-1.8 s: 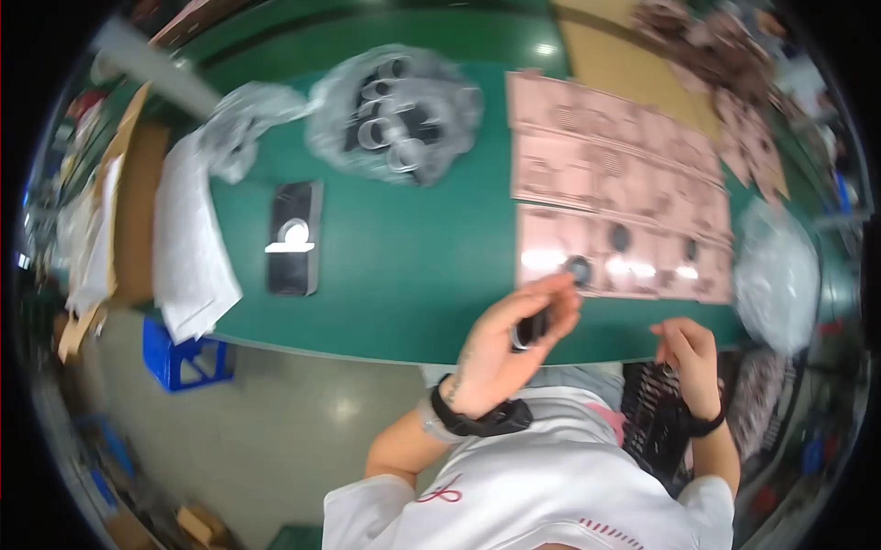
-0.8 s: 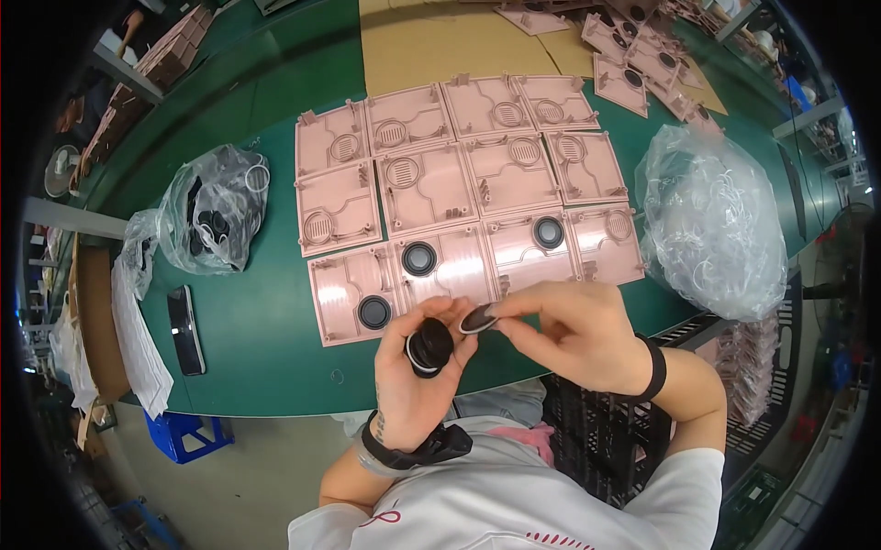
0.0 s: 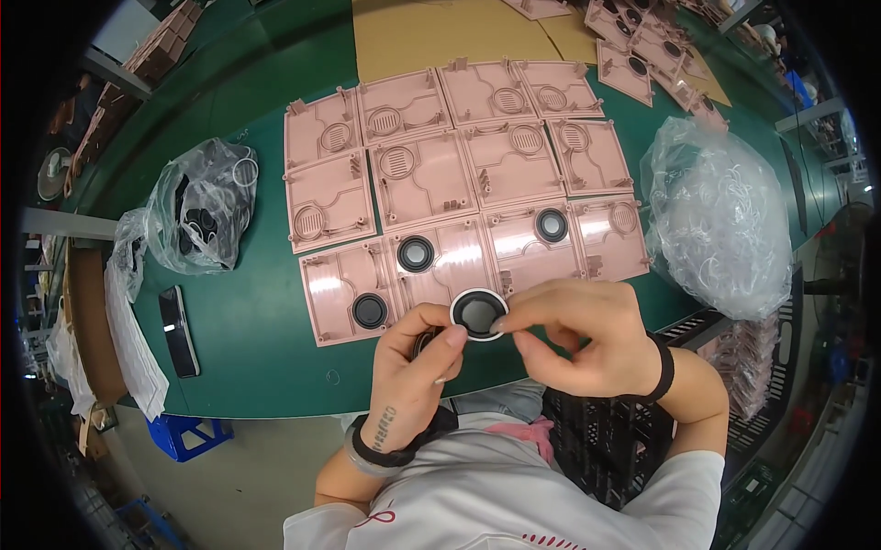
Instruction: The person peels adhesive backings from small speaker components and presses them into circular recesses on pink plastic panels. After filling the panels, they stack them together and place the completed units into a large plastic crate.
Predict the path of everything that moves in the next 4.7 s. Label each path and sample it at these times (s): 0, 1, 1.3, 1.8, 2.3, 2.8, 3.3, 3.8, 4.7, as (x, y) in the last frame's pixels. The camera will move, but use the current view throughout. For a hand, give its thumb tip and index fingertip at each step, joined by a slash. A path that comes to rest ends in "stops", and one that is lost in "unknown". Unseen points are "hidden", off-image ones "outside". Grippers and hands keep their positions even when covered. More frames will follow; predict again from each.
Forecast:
black round speaker disc: (479, 315) (483, 315) (481, 317) (477, 311) (470, 312) (481, 325) (489, 327) (636, 214) (630, 214)
black round speaker disc: (428, 345) (438, 357) (438, 358) (439, 358) (449, 365) (446, 363) (444, 365) (441, 366) hidden
left hand: (453, 333)/(461, 326) (478, 342)/(472, 337) (475, 342)/(471, 336) (474, 340)/(469, 334) (477, 339)/(467, 336) (477, 348)/(470, 346) (453, 350)/(466, 349) (472, 360)/(479, 358) unknown
right hand: (521, 346)/(513, 327) (504, 338)/(499, 321) (502, 336)/(495, 323) (502, 339)/(495, 321) (497, 337)/(493, 319) (507, 303)/(499, 279) (503, 323)/(505, 306) (633, 214)/(629, 211) (625, 222)/(628, 209)

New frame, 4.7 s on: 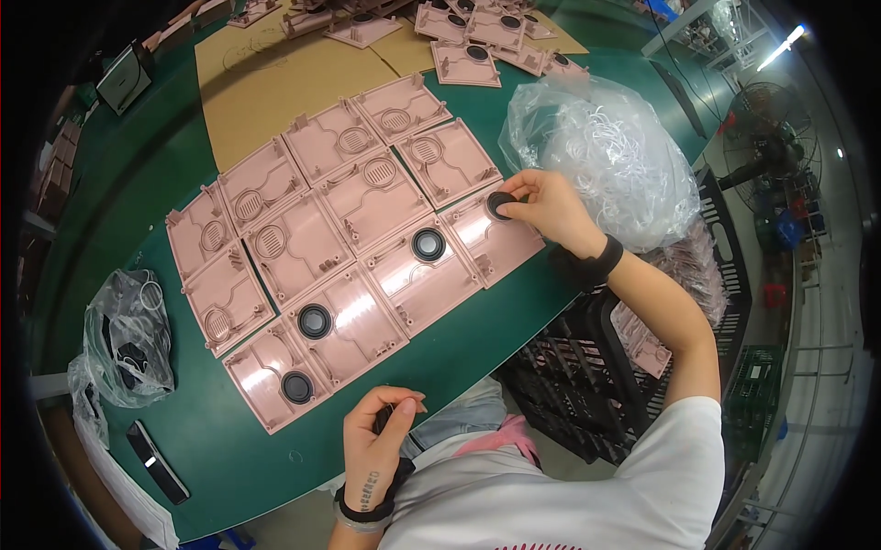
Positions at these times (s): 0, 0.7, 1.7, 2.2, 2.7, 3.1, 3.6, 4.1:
black round speaker disc: hidden (381, 415) (360, 414) (350, 413) (366, 344) (371, 338) (380, 349) (382, 353)
right hand: (504, 210)/(504, 197) (509, 211)/(511, 192) (503, 205)/(530, 207) (507, 190)/(533, 193) (387, 346)/(387, 336) (394, 341)/(397, 327) (403, 366)/(397, 349) (406, 372)/(397, 354)

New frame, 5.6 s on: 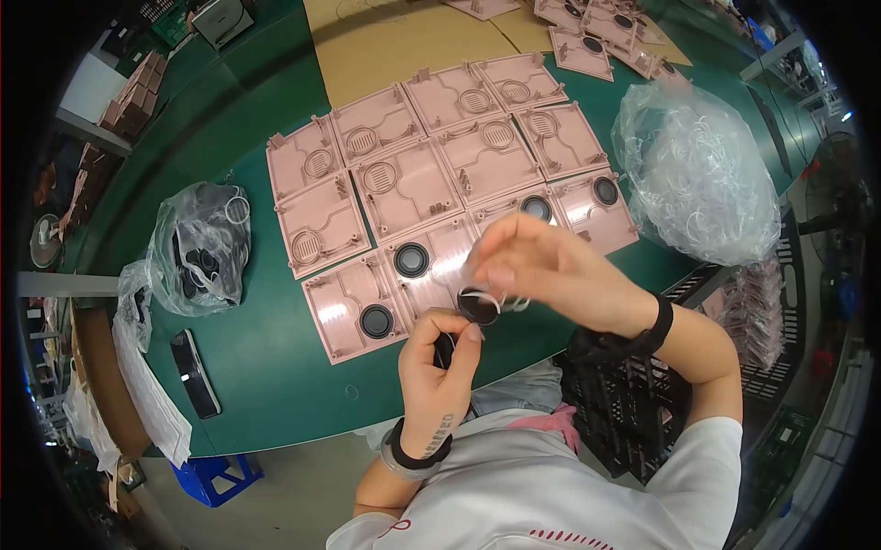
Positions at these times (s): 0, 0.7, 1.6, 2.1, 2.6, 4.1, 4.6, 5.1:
black round speaker disc: (478, 304) (547, 116) (542, 125) stops
left hand: (471, 330)/(468, 333) (482, 354)/(478, 319) (477, 368)/(456, 324) (477, 372)/(458, 324) (481, 365)/(462, 325) (229, 198)/(234, 198) (232, 194)/(236, 194) (206, 182)/(213, 178)
right hand: (495, 282)/(496, 263) (560, 116)/(562, 117) (549, 119)/(552, 122) (547, 123)/(552, 124) (541, 136)/(550, 122) (367, 501)/(314, 527) (365, 489)/(318, 509) (395, 429)/(366, 437)

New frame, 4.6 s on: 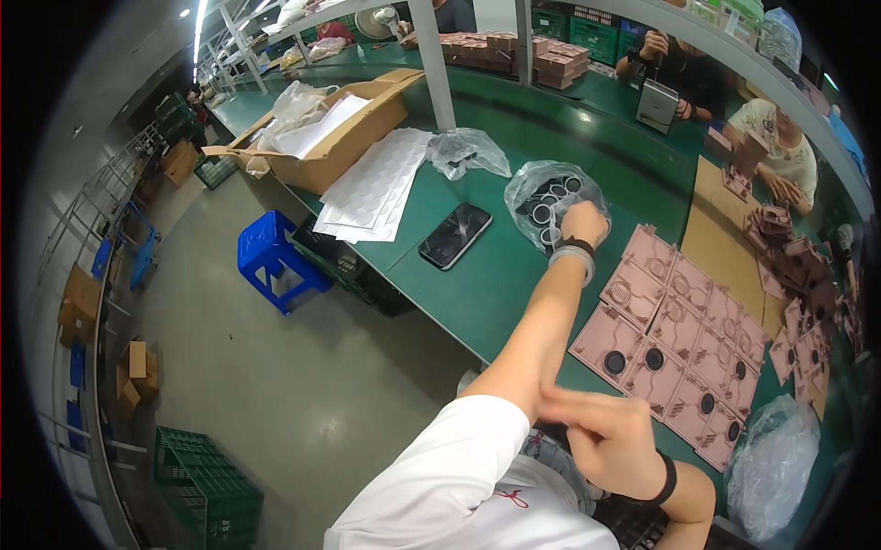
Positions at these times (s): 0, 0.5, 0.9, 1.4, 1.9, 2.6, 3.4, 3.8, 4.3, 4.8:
black round speaker disc: hidden hidden hidden hidden hidden (677, 391) (699, 363) (695, 367) stops
small stack of black speaker discs: hidden hidden hidden hidden hidden (659, 396) (649, 374) (645, 381) (642, 379) (641, 387)
left hand: (594, 214)/(591, 215) (608, 195)/(608, 197) (668, 355)/(675, 367) (682, 377)/(691, 376) (672, 377)/(676, 367) (674, 412)/(673, 382) (671, 378)/(671, 374) (669, 385)/(666, 384) stops
right hand: (588, 410)/(555, 388) (635, 399)/(622, 388) (670, 399)/(674, 390) (678, 399)/(681, 396) (677, 397)/(680, 399) (686, 396)/(685, 402) (698, 379)/(695, 379) (684, 392)/(690, 384) (677, 396)/(684, 387) (675, 396)/(684, 386)

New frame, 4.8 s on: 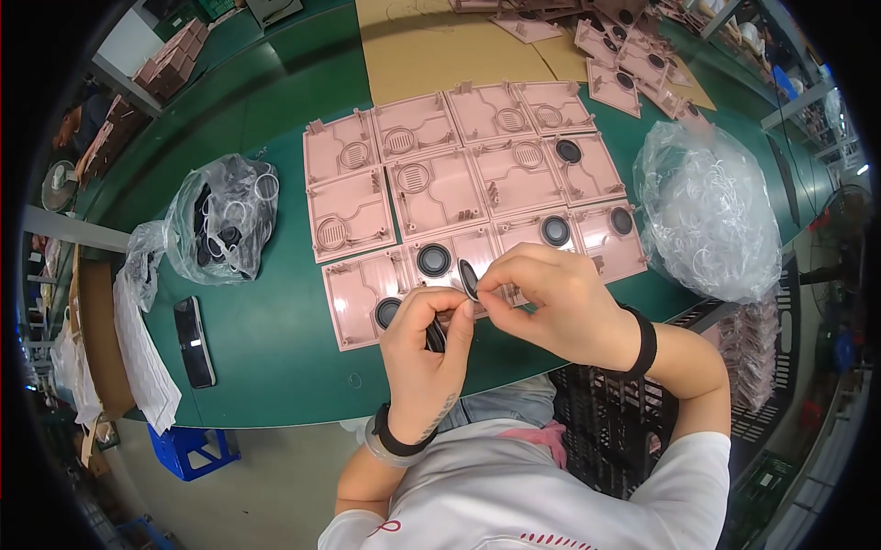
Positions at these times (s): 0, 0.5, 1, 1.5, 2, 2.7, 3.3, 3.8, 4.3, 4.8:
black round speaker disc: (469, 280) (464, 279) (476, 285) (459, 288) (532, 150) stops
black round speaker disc: hidden hidden hidden hidden hidden hidden hidden (469, 324) (513, 259) (505, 255)
small stack of black speaker discs: (436, 335) (439, 335) (436, 329) (435, 340) hidden hidden hidden hidden (469, 296) (467, 297)
left hand: (468, 306)/(462, 305) (469, 306)/(462, 305) (469, 311)/(462, 313) (444, 302)/(456, 302) (500, 364)/(490, 312) (497, 367)/(487, 307) (500, 367)/(487, 310) (490, 325)/(478, 281) (505, 293)/(485, 255) (502, 289)/(495, 285)
right hand: (492, 305)/(491, 286) (490, 306)/(488, 285) (501, 247)/(495, 233) (488, 288)/(492, 275) (541, 148)/(545, 150) (538, 153)/(545, 153) (536, 163)/(542, 152) (519, 255)/(515, 248) (531, 250)/(532, 246) (530, 256)/(539, 265)

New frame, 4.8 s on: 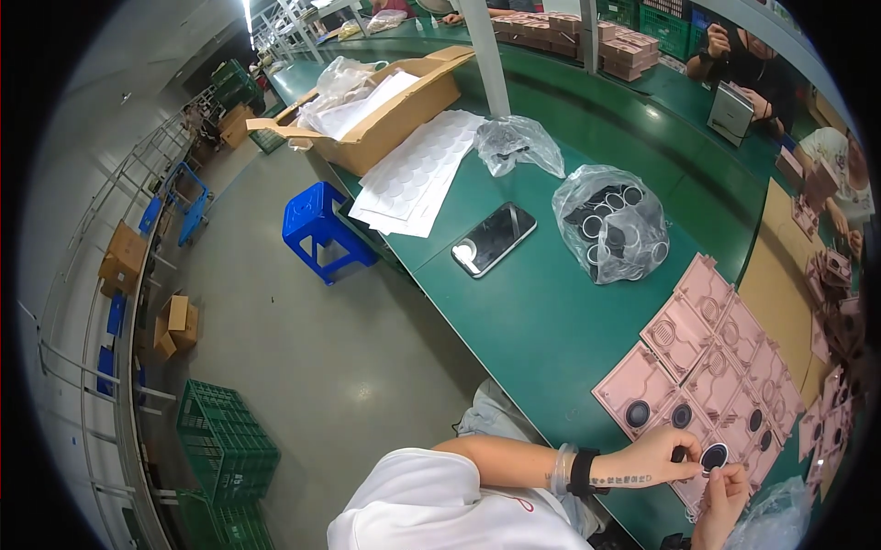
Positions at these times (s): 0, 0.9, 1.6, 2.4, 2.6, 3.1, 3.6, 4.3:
black round speaker disc: (713, 456) (694, 469) (688, 462) (688, 454) (689, 457) (684, 460) (694, 457) (703, 457)
small stack of black speaker discs: (679, 454) (670, 464) (656, 459) (659, 457) (662, 465) (662, 471) (671, 468) (682, 464)
left hand: (698, 470)/(693, 464) (685, 474)/(685, 470) (677, 470)/(675, 468) (678, 468)/(675, 465) (682, 468)/(683, 464) (676, 473)/(678, 468) (681, 475)/(681, 469) (691, 473)/(686, 465)
right hand: (716, 469)/(714, 478) (695, 479)/(702, 477) (688, 479)/(697, 471) (688, 478)/(696, 467) (688, 478)/(697, 466) (684, 481)/(689, 471) (691, 479)/(703, 473) (701, 470)/(716, 460)

